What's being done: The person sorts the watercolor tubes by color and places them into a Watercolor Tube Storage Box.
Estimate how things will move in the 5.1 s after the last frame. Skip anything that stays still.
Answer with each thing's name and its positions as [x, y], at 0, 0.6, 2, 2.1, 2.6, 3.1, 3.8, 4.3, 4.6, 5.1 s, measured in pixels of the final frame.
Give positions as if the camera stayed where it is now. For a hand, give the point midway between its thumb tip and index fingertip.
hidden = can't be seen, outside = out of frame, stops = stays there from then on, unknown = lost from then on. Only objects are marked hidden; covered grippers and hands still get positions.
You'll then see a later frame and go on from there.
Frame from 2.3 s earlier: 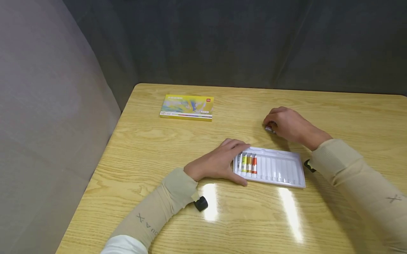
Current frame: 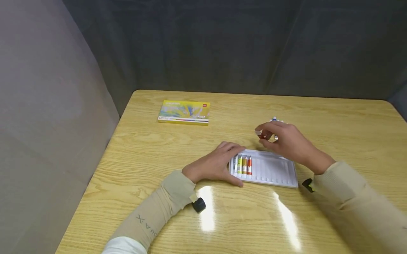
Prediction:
crimson paint tube: [261, 135] [258, 154] [255, 167] stops
right hand: [263, 137] [262, 149] [259, 161] stops

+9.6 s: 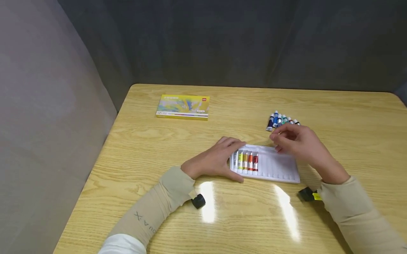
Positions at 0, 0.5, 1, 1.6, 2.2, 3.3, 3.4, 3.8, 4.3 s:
dark purple paint tube: [271, 123] [271, 123] [271, 123] [271, 123] [270, 125] [265, 128] [265, 130] [269, 136] [272, 144]
right hand: [275, 137] [284, 122] [279, 120] [283, 118] [271, 126] [266, 131] [266, 132] [269, 136] [273, 140]

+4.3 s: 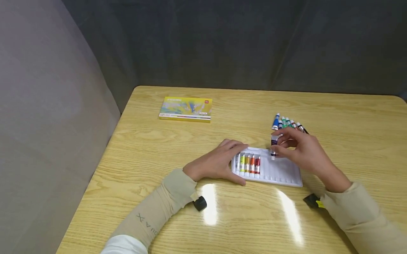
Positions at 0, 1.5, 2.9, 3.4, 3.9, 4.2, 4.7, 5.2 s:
dark purple paint tube: [274, 147] [263, 166] stops
right hand: [275, 143] [266, 161] [265, 157] [268, 152] [283, 132] [285, 120] [280, 123] [276, 124]

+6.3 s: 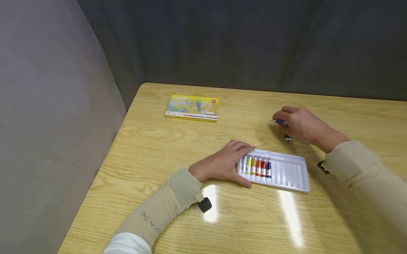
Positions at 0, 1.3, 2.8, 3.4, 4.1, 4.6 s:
bright blue paint tube: [279, 121] [281, 154] [274, 170] stops
right hand: [279, 124] [282, 149] [278, 165] [279, 163] [280, 164] [279, 160]

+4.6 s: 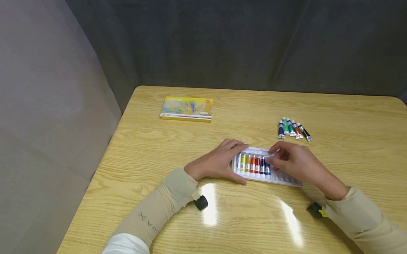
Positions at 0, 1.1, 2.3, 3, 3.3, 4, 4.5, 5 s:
navy blue paint tube: [281, 130] [281, 130] [270, 128] [271, 137] [276, 145] [275, 159] [275, 166] [274, 167]
right hand: [272, 157] [288, 129] [272, 130] [273, 138] [277, 143] [276, 154] [277, 159] [276, 162]

